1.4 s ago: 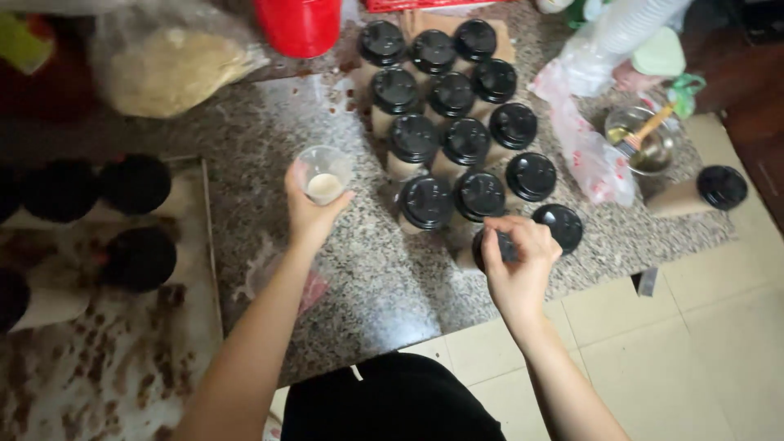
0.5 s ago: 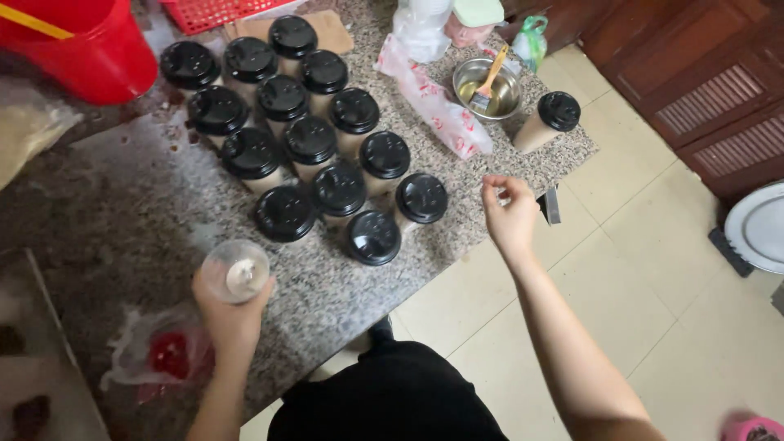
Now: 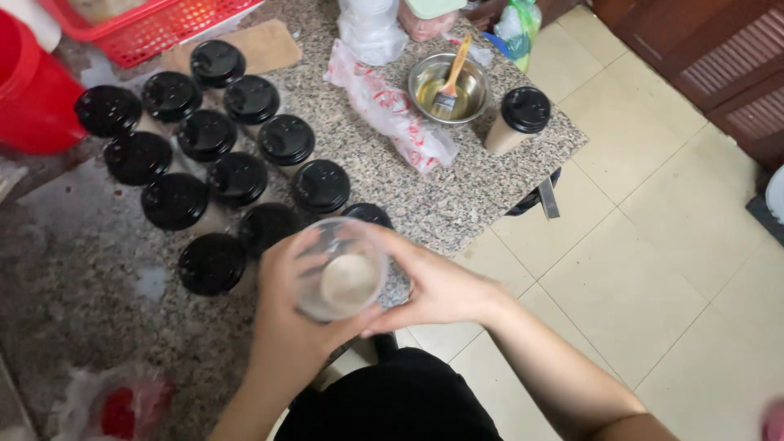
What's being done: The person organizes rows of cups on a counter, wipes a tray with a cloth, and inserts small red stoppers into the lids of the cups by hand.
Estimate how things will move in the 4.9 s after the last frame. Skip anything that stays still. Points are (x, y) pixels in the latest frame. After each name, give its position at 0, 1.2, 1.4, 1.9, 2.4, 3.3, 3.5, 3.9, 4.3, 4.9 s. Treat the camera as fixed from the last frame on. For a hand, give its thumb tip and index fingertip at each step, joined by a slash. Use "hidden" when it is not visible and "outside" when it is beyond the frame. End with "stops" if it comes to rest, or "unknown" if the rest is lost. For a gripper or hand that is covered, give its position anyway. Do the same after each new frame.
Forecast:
clear plastic cup with a little milky drink: (342, 271) (484, 181) stops
drink cup with black lid: (517, 119) (514, 114) (535, 87) (170, 317) outside outside outside (117, 413) stops
left hand: (372, 308)/(308, 233) (301, 278)/(285, 252) (265, 310)/(246, 285) (179, 433)/(87, 399) outside outside outside outside outside outside
right hand: (374, 327)/(355, 219) (500, 120)/(554, 71) (509, 85)/(560, 53) (182, 356)/(129, 267) (102, 417)/(106, 404) (143, 380)/(143, 365) (121, 372)/(129, 357) outside outside outside

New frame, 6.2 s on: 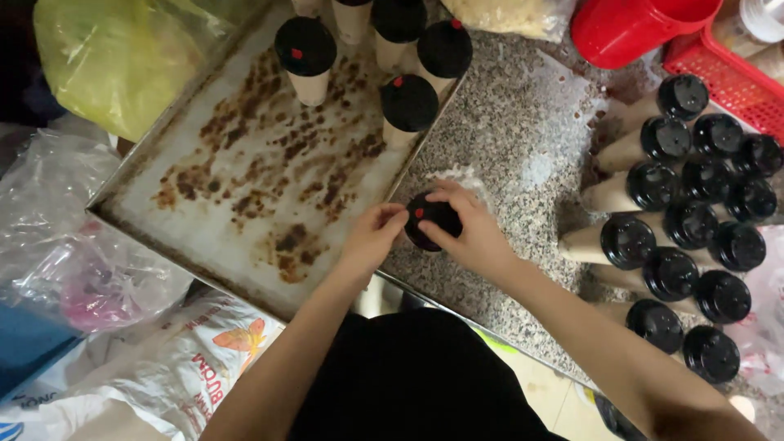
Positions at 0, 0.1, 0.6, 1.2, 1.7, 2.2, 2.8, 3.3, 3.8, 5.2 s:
drink cup with black lid: (431, 220) (432, 223) (435, 226) (434, 228) (437, 227) (394, 190) (406, 190) (291, 67) (298, 41) hidden
drink cup with black lid: (306, 56) (306, 56) (306, 56) (306, 56) (306, 56) (313, 69) (359, 75) (376, 65) stops
small red stopper: (419, 213) (420, 215) (424, 217) (425, 219) (431, 215) (384, 174) (393, 171) (279, 45) (286, 14) hidden
left hand: (403, 214)/(405, 211) (408, 214)/(408, 211) (418, 218)/(413, 215) (408, 216)/(411, 214) (362, 173)/(362, 174) (333, 101)/(287, 65) (370, 113)/(334, 74) (258, 164)/(262, 161) (278, 228)/(285, 218) (616, 279)/(617, 219)
right hand: (423, 235)/(431, 197) (427, 227)/(431, 205) (432, 231)/(431, 215) (419, 250)/(444, 198) (426, 256)/(448, 184) (376, 218)/(400, 133) (380, 214)/(406, 132) (266, 87)/(288, 8) (274, 54)/outside (656, 301)/(650, 300)

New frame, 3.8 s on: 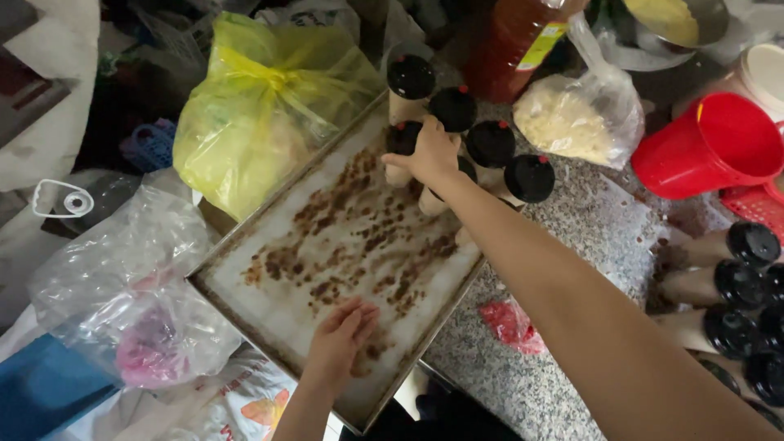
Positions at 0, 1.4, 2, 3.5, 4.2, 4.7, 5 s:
drink cup with black lid: (403, 147) hidden hidden (450, 149) stops
drink cup with black lid: (717, 331) outside outside (378, 137) (415, 121) stops
small red stopper: (401, 126) hidden hidden (434, 124) stops
small red stopper: hidden outside (748, 424) (347, 121) hidden hidden hidden
left hand: (355, 311)/(361, 301) (708, 437)/(706, 367) outside/(707, 410) (390, 149)/(350, 121) (382, 156)/(365, 142) (585, 340)/(592, 335) (539, 314)/(534, 308)
right hand: (386, 158)/(430, 116) outside (759, 428)/(761, 426) (645, 355)/(641, 342) (632, 416)/(626, 402) outside outside

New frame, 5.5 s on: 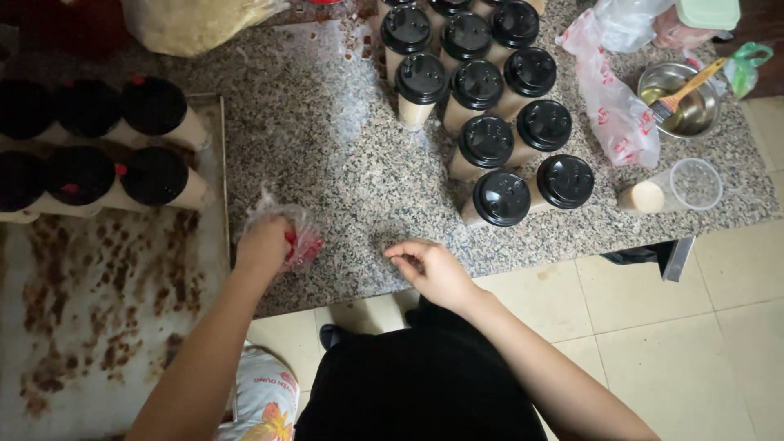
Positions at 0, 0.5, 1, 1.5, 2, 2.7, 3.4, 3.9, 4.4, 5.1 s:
handful of small red stoppers: hidden hidden (366, 234) (420, 241) (444, 237) (450, 243) (476, 245) (464, 200) (439, 187) (428, 176)
small red stopper: hidden hidden hidden (432, 232) (507, 202) (493, 202) (478, 203) stops
small red stopper: hidden hidden hidden hidden hidden hidden hidden (560, 168) (550, 165) (538, 158)
left hand: (282, 237)/(283, 232) (285, 220)/(289, 218) (358, 227)/(359, 225) (418, 224)/(426, 226) (445, 220)/(458, 217) (448, 232)/(464, 223) (482, 228)/(496, 219) (465, 182)/(479, 181) (437, 169)/(452, 165) (426, 157)/(448, 156)
right hand: (395, 263)/(387, 255) (381, 272)/(373, 264) (380, 240)/(374, 230) (438, 243)/(439, 234) (514, 206)/(516, 202) (503, 206)/(506, 203) (502, 240)/(500, 228) (568, 169)/(565, 161) (556, 163)/(556, 166) (537, 163)/(542, 162)

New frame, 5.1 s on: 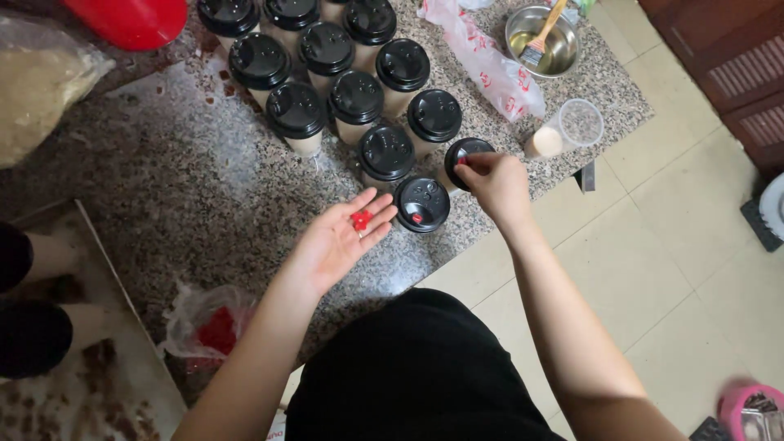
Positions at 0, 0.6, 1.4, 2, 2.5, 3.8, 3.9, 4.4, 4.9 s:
small red stopper: (462, 160) (463, 162) (460, 164) (463, 160) hidden (480, 138) (473, 126) (428, 119) (427, 120)
right hand: (464, 167)/(467, 163) (464, 164)/(468, 163) (461, 165)/(466, 168) (463, 162)/(465, 167) (461, 161)/(467, 165) (485, 136)/(483, 146) (481, 124)/(477, 132) (428, 118)/(435, 124) (426, 123)/(432, 125)

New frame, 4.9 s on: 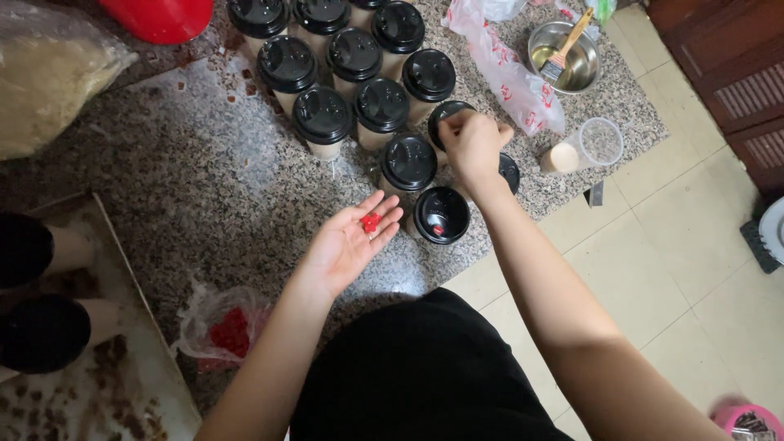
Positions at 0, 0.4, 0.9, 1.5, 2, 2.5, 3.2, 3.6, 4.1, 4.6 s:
handful of small red stoppers: (370, 223) (373, 221) (374, 221) (355, 218) (348, 221) (355, 228) (351, 229) (353, 230) (352, 229) (366, 227)
left hand: (362, 208)/(381, 196) (367, 204)/(387, 192) (368, 205)/(386, 195) (347, 203)/(369, 188) (337, 206)/(362, 191) (347, 213)/(366, 197) (346, 214)/(366, 199) (348, 214)/(369, 200) (347, 214)/(366, 198) (359, 208)/(380, 193)
right hand: (444, 129)/(449, 131) (451, 128)/(450, 127) (445, 131)/(452, 134) (408, 195)/(412, 194) (368, 240)/(386, 230) (367, 234)/(361, 217) (500, 168)/(501, 162) (494, 171)/(499, 176) (492, 175)/(494, 175) (473, 181)/(473, 171)

